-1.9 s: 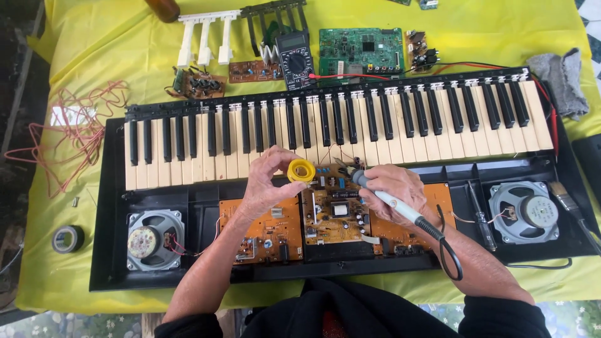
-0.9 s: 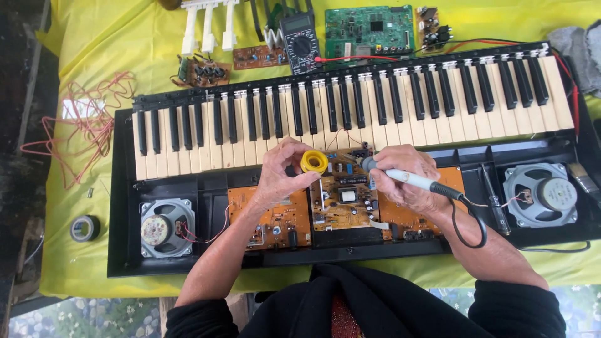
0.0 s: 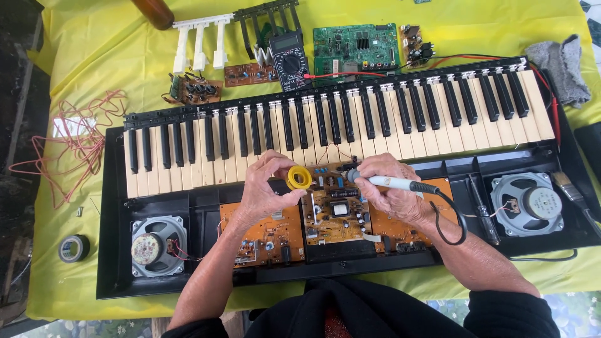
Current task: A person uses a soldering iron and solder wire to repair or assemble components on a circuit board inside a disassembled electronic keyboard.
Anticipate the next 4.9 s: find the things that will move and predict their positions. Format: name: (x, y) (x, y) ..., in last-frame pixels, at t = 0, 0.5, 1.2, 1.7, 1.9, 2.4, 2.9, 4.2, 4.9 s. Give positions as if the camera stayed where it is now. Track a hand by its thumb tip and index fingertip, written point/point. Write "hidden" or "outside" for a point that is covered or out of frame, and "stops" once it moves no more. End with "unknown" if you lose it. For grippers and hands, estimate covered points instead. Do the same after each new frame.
yellow solder wire spool: (299, 177) (297, 176) (297, 176) (298, 175) (298, 175) (296, 176) (295, 177) (287, 177) (304, 196)
white soldering iron: (385, 181) (378, 182) (375, 186) (375, 185) (376, 187) (374, 187) (372, 186) (367, 190) (404, 176)
left hand: (308, 188)/(298, 169) (306, 186)/(295, 169) (306, 187)/(295, 167) (307, 184)/(296, 166) (308, 185)/(296, 165) (305, 185)/(294, 168) (304, 187)/(294, 169) (294, 186)/(286, 169) (312, 210)/(305, 187)
right hand: (356, 178)/(363, 174) (351, 180)/(357, 176) (350, 179)/(353, 177) (350, 179)/(354, 178) (349, 179)/(353, 179) (349, 181)/(351, 179) (346, 182)/(348, 179) (340, 188)/(344, 182) (370, 175)/(372, 174)

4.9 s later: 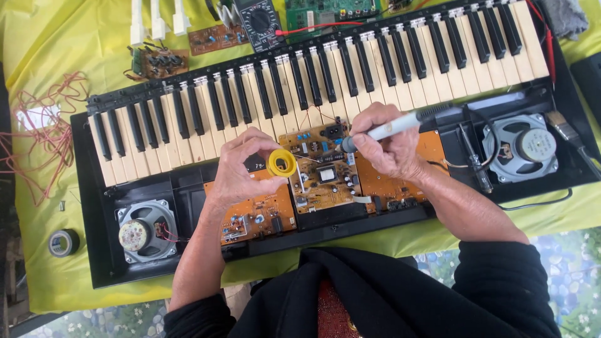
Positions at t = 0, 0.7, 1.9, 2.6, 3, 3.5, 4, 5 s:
yellow solder wire spool: (282, 163) (309, 171) (306, 171) (300, 164) stops
white soldering iron: (385, 130) (356, 144) (356, 145) (363, 148) (374, 145) (357, 149) (359, 147) (362, 143)
left hand: (291, 177)/(281, 153) (316, 183)/(308, 160) (311, 180)/(306, 160) (305, 173)/(298, 153) (302, 170)/(293, 152) stops
right hand: (349, 133)/(351, 132) (341, 148)/(336, 144) (336, 148)/(333, 144) (335, 149)/(334, 148) (342, 146)/(343, 143) (334, 146)/(334, 145) (334, 147)/(333, 141) (338, 142)/(336, 138)

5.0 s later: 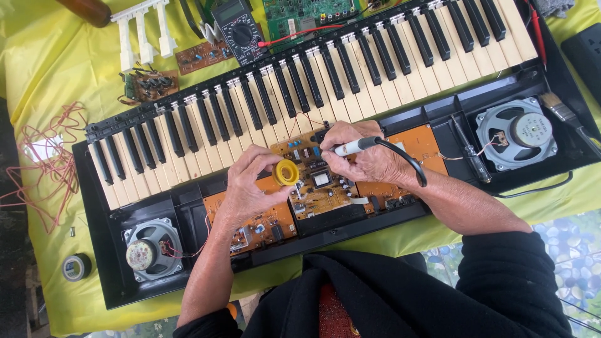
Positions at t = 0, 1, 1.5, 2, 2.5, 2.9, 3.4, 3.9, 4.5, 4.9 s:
yellow solder wire spool: (286, 172) (286, 174) (302, 178) stops
white soldering iron: (347, 148) (371, 134) (361, 142) (354, 148) (354, 149) stops
left hand: (292, 181)/(283, 163) (294, 184)/(282, 163) (307, 184)/(297, 165) stops
right hand: (323, 150)/(321, 146) (338, 138)/(339, 136) (333, 143)/(337, 142) (330, 143)/(330, 145) (330, 147)/(331, 147) (329, 147)/(330, 148) stops

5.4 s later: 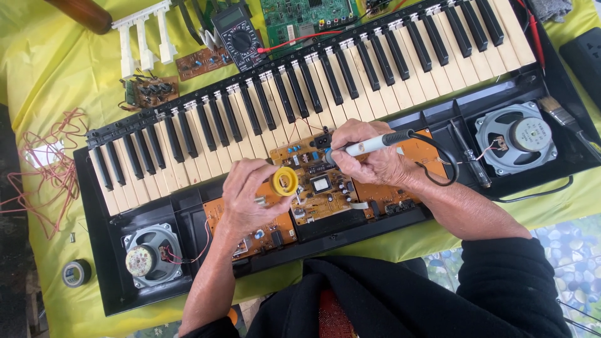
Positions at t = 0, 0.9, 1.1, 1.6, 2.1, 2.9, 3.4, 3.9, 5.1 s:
yellow solder wire spool: (285, 181) (291, 201) (291, 203) (291, 208) stops
white soldering iron: (363, 146) (346, 162) (347, 162) (342, 166) (336, 169) (332, 171) (332, 172) (331, 175) (329, 177)
left hand: (287, 187)/(276, 169) (293, 206)/(283, 193) (292, 206)/(282, 195) (293, 210)/(282, 200) (294, 209)/(282, 200) (293, 210)/(282, 201) stops
right hand: (330, 150)/(330, 145) (316, 162)/(315, 157) (316, 165)/(314, 158) (313, 168)/(313, 163) (309, 168)/(309, 165) (306, 172)/(304, 167) (305, 175)/(302, 170) stops

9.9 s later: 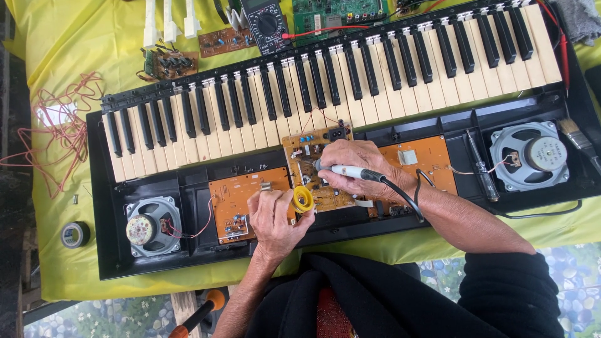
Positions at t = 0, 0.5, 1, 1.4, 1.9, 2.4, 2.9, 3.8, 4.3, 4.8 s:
yellow solder wire spool: (302, 198) (303, 199) (286, 202) (255, 206) (263, 198) (277, 193) (278, 192) (284, 197) (281, 197) (288, 198)
white soldering iron: (346, 171) (344, 170) (365, 157) (355, 159) (355, 174) (355, 176) (356, 178) (354, 181) (350, 183) (355, 179)
left hand: (307, 202)/(293, 193) (307, 203)/(293, 194) (297, 205)/(274, 195) (257, 217)/(252, 196) (252, 208)/(263, 187) (267, 201)/(276, 183) (268, 198)/(277, 182) (274, 202)/(284, 191) (270, 201)/(281, 185) (278, 203)/(283, 196)
right hand: (319, 170)/(319, 165) (317, 171)/(319, 165) (331, 157)/(334, 157) (325, 160)/(333, 170) (322, 169)/(329, 177) (314, 173)/(311, 174) (314, 174)/(313, 178) (313, 177)/(313, 182) (310, 180)/(313, 187) (316, 174)/(319, 180)

